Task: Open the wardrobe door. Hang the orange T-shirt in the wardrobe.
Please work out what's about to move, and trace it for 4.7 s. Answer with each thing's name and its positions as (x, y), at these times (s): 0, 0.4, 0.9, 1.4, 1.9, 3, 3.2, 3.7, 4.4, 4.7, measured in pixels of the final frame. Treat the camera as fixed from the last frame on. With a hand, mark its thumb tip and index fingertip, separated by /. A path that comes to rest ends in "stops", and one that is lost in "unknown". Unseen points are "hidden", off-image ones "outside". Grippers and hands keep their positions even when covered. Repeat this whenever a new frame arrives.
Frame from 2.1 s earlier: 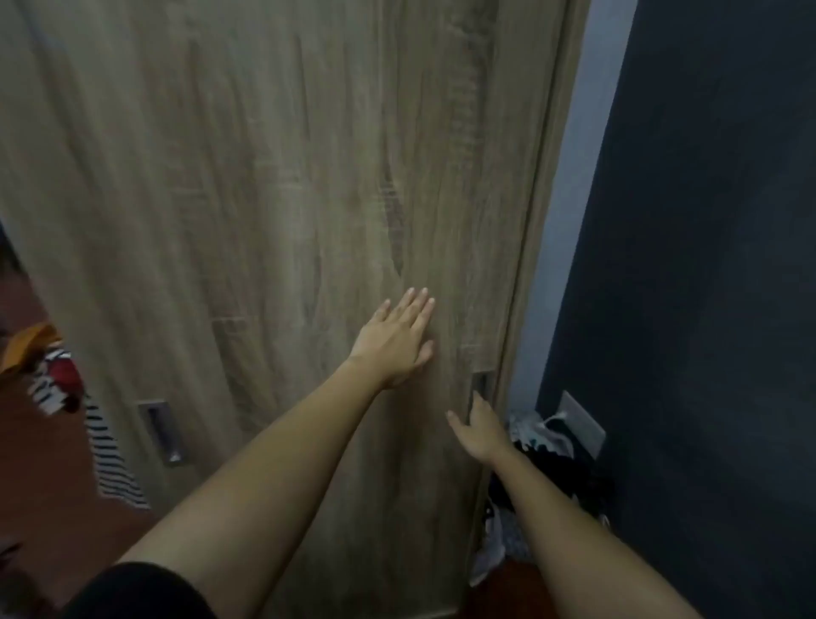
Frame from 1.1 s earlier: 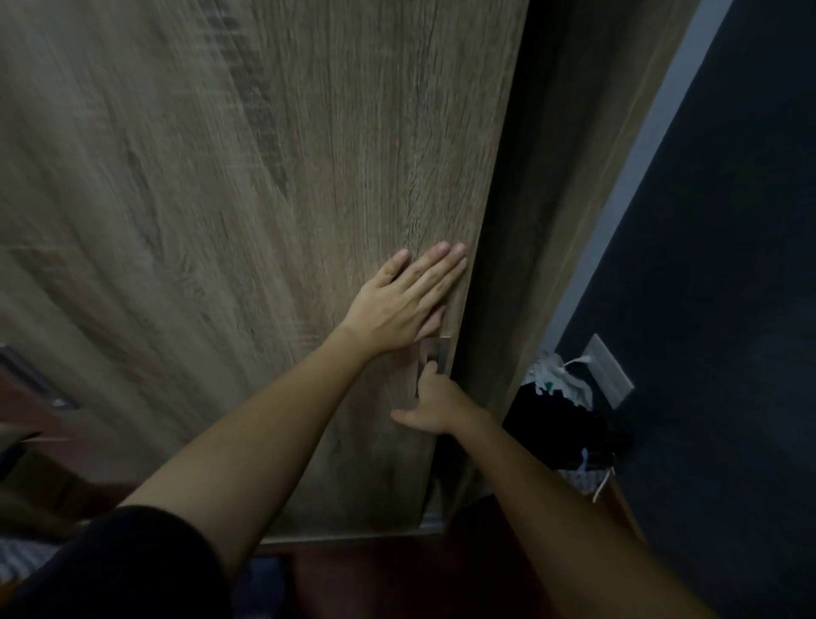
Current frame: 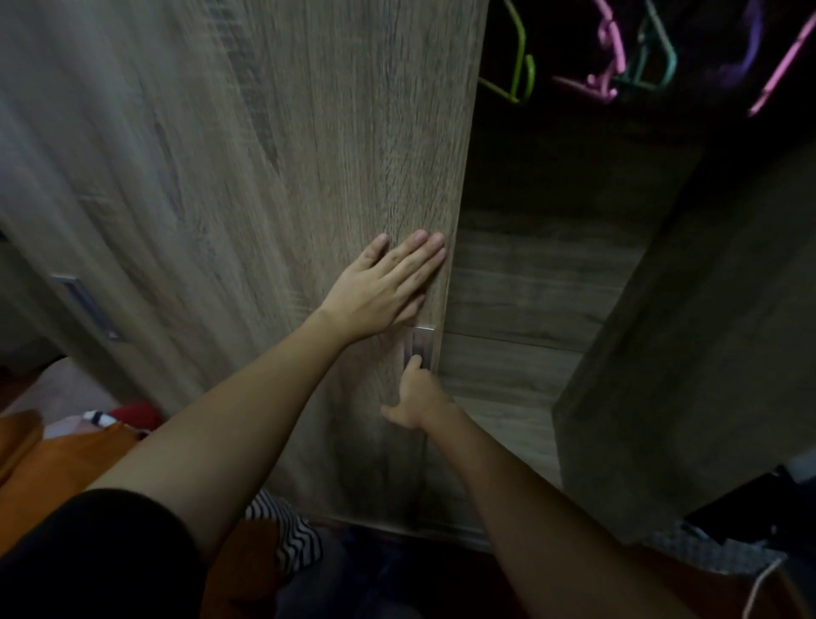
wooden sliding wardrobe door: (249, 243) (199, 243) (189, 248) (157, 106) stops
orange T-shirt: (64, 479) (64, 479) (64, 479) (64, 479) outside (195, 586) (419, 510) (735, 510) outside (718, 462)
left hand: (424, 291)/(439, 246) (368, 284)/(379, 240) (353, 280)/(364, 232) (113, 365)/(71, 308) outside (175, 190)/(170, 192) (374, 54)/(359, 37) outside (684, 122)/(685, 139) (533, 192)/(525, 213)
right hand: (376, 406)/(415, 353) (334, 403)/(373, 344) (328, 402)/(364, 346) (228, 405)/(247, 381) outside/(4, 418) outside (480, 91)/(455, 94) (610, 321)/(586, 311) (700, 304)/(691, 253) (773, 303)/(783, 291)

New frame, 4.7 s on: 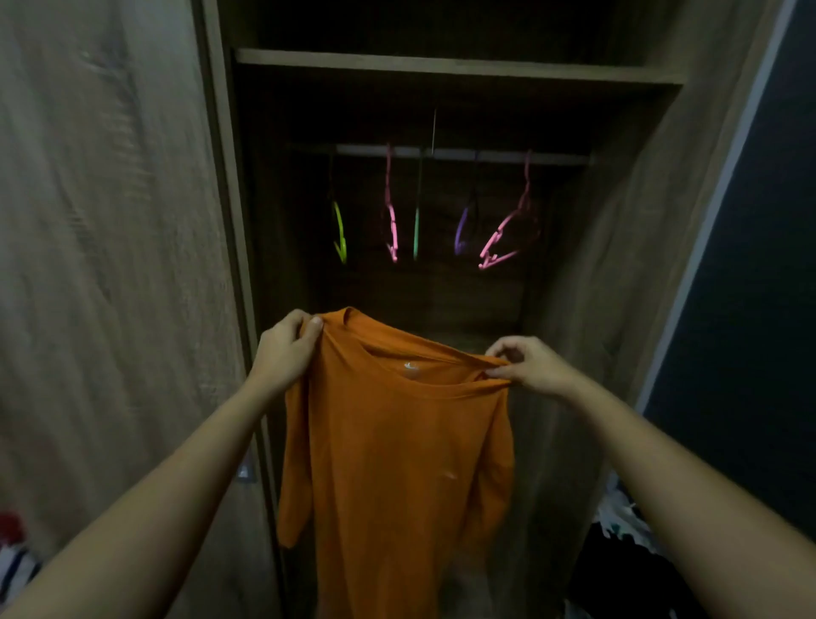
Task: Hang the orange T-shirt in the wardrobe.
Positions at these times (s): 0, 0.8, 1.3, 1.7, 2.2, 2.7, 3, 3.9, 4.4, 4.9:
orange T-shirt: (395, 466) (419, 450) (398, 434) (373, 432) (407, 359) (396, 393) (368, 450) (294, 445) (280, 454) (366, 432)
lime green hanger: (339, 230) (339, 230) (339, 230) (339, 230) (343, 210) (312, 208) (276, 296) (235, 365) (263, 327) (295, 319)
left hand: (321, 315)/(324, 327) (354, 322)/(352, 309) (348, 311)/(347, 296) (345, 259)/(339, 244) (350, 205)/(338, 199) (323, 242)/(309, 213) (256, 350)/(243, 298) (158, 390)/(182, 361) (209, 389)/(204, 362) (356, 384)/(341, 370)
right hand: (486, 376)/(483, 367) (498, 323)/(481, 333) (483, 306)/(456, 301) (422, 308)/(396, 295) (430, 284)/(400, 266) (416, 310)/(388, 294) (390, 338)/(371, 316) (284, 342)/(268, 314) (290, 286)/(321, 297) (333, 279)/(354, 293)

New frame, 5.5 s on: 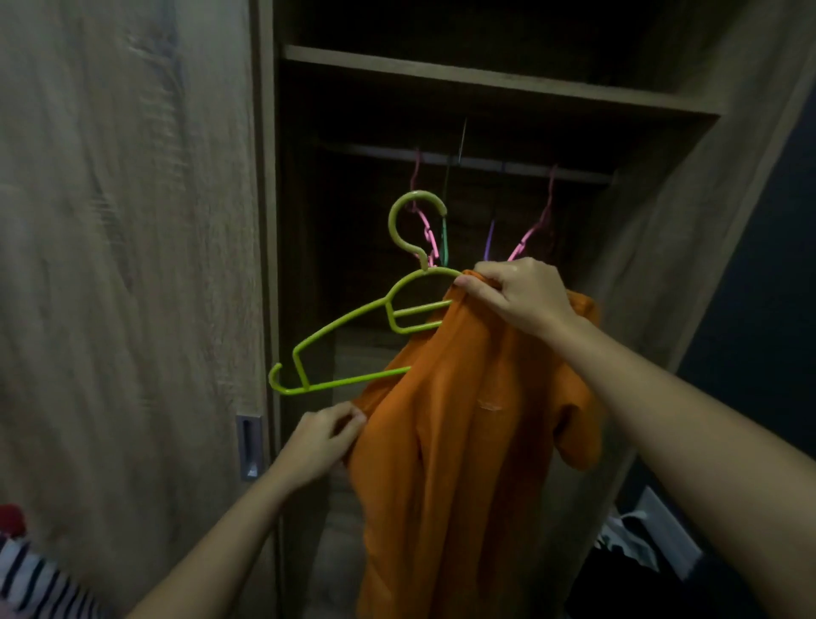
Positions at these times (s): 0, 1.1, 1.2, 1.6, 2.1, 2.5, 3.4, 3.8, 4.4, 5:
orange T-shirt: (459, 447) (385, 469) (383, 472) (369, 457) (348, 441) (340, 431) (302, 449) (340, 416) (369, 339) (369, 337)
lime green hanger: (414, 310) (431, 331) (413, 335) (397, 316) (350, 279) (313, 268) (325, 280) (352, 225) (362, 167) (359, 174)
left hand: (366, 411)/(365, 424) (337, 358)/(320, 367) (338, 350)/(332, 356) (305, 324)/(306, 328) (254, 288)/(246, 297) (203, 286)/(203, 306) (261, 285)/(241, 297) (364, 298)/(351, 259) (403, 232)/(384, 193) (396, 231)/(367, 202)
right hand: (465, 276)/(473, 294) (476, 310)/(476, 336) (463, 312)/(466, 338) (489, 310)/(482, 334) (488, 337)/(492, 316) (530, 291)/(513, 316) (317, 263)/(312, 272) (337, 233)/(339, 228) (361, 175)/(356, 176) (356, 186)/(355, 192)

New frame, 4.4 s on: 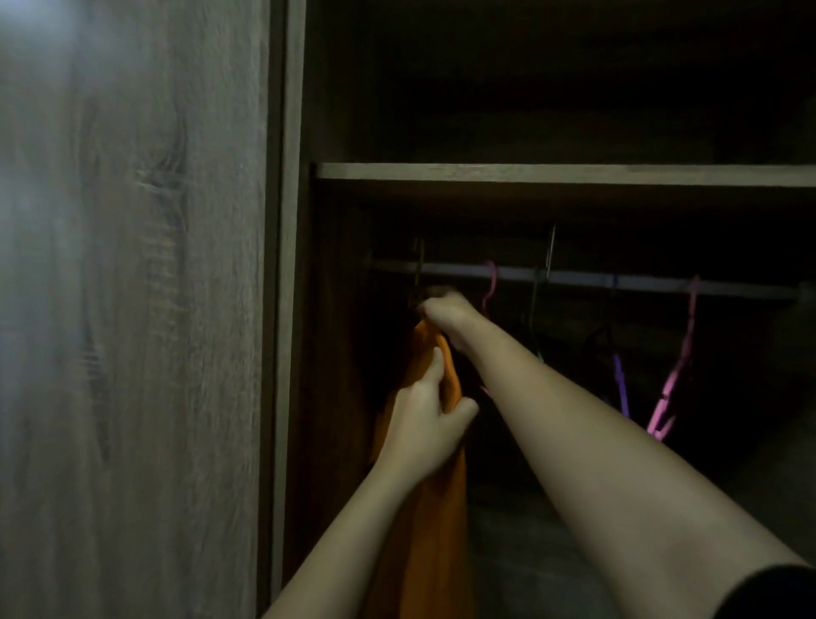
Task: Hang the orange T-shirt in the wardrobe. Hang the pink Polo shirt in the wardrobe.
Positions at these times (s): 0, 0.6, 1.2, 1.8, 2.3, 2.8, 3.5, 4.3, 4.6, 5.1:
orange T-shirt: (427, 510) (427, 500) outside stops
pink plastic hanger: (490, 300) (490, 300) (490, 300) (490, 300) (490, 300) (490, 300) (490, 300) (490, 300) (490, 300) (528, 380)
left hand: (474, 392)/(446, 333) (463, 387)/(424, 340) outside/(200, 561) outside outside outside outside outside/(215, 590) (297, 570)/(301, 569) (522, 361)/(510, 372)
right hand: (418, 304)/(411, 303) (412, 316)/(411, 321) (200, 448)/(186, 446) outside outside outside outside/(230, 614) outside (641, 615)/(567, 571) (641, 520)/(601, 511)

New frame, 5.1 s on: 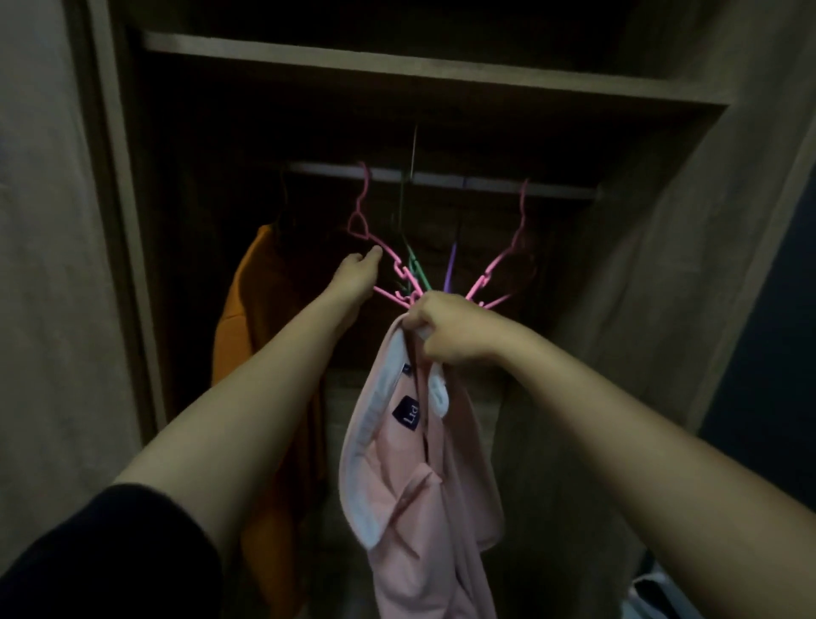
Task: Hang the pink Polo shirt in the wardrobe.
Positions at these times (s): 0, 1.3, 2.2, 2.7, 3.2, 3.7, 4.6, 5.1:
pink polo shirt: (421, 479) (355, 504) (343, 599) outside outside outside outside outside
pink plastic hanger: (383, 262) (342, 228) (152, 465) (135, 514) (118, 441) (268, 512) (304, 474) (263, 487)
left hand: (377, 246)/(373, 259) (337, 232)/(343, 228) outside/(21, 460) outside/(59, 502) outside/(144, 591) (158, 598)/(158, 539) outside/(293, 607) (96, 561)/(139, 505)
right hand: (432, 342)/(412, 344) (418, 374)/(395, 350) (393, 408)/(390, 369) (152, 471)/(190, 366) (146, 345)/(235, 336) (326, 450)/(356, 441) (335, 452)/(374, 477) (294, 462)/(329, 475)

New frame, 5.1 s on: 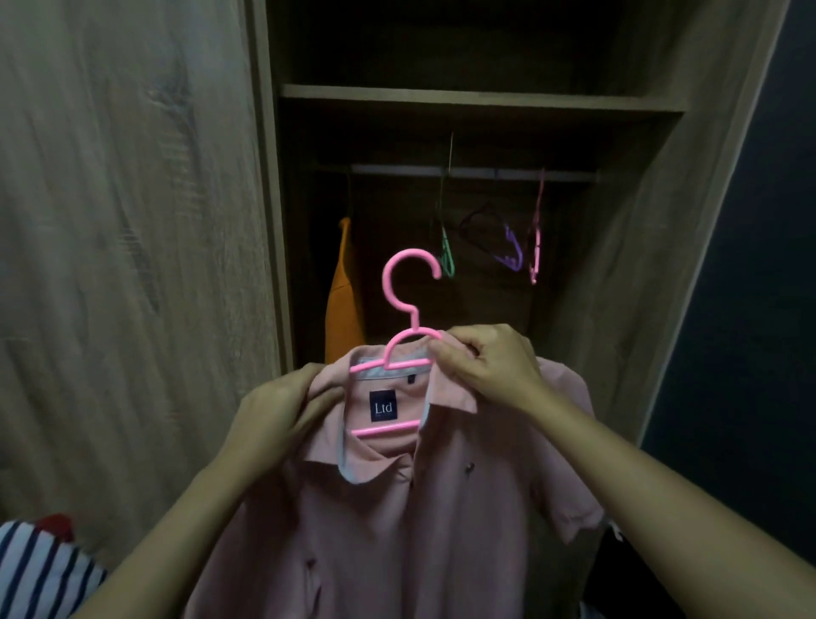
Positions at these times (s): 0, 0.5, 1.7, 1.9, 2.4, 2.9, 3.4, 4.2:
pink polo shirt: (408, 498) (339, 463) (394, 463) (403, 472) (428, 467) (397, 471) (391, 389) (405, 327)
pink plastic hanger: (408, 361) (318, 316) (397, 309) (425, 299) (442, 294) (409, 313) (411, 256) (400, 208)
left hand: (338, 391)/(335, 378) (256, 337)/(238, 345) (274, 351)/(242, 357) (255, 361)/(256, 343) (192, 417)/(204, 402) (338, 365)/(344, 351) (397, 280)/(396, 285) (409, 228)/(404, 232)
right hand: (432, 340)/(444, 354) (520, 339)/(523, 359) (479, 326)/(478, 332) (501, 311)/(500, 316) (515, 298)/(510, 301) (476, 311)/(477, 313) (448, 251)/(452, 225) (456, 239)/(453, 233)

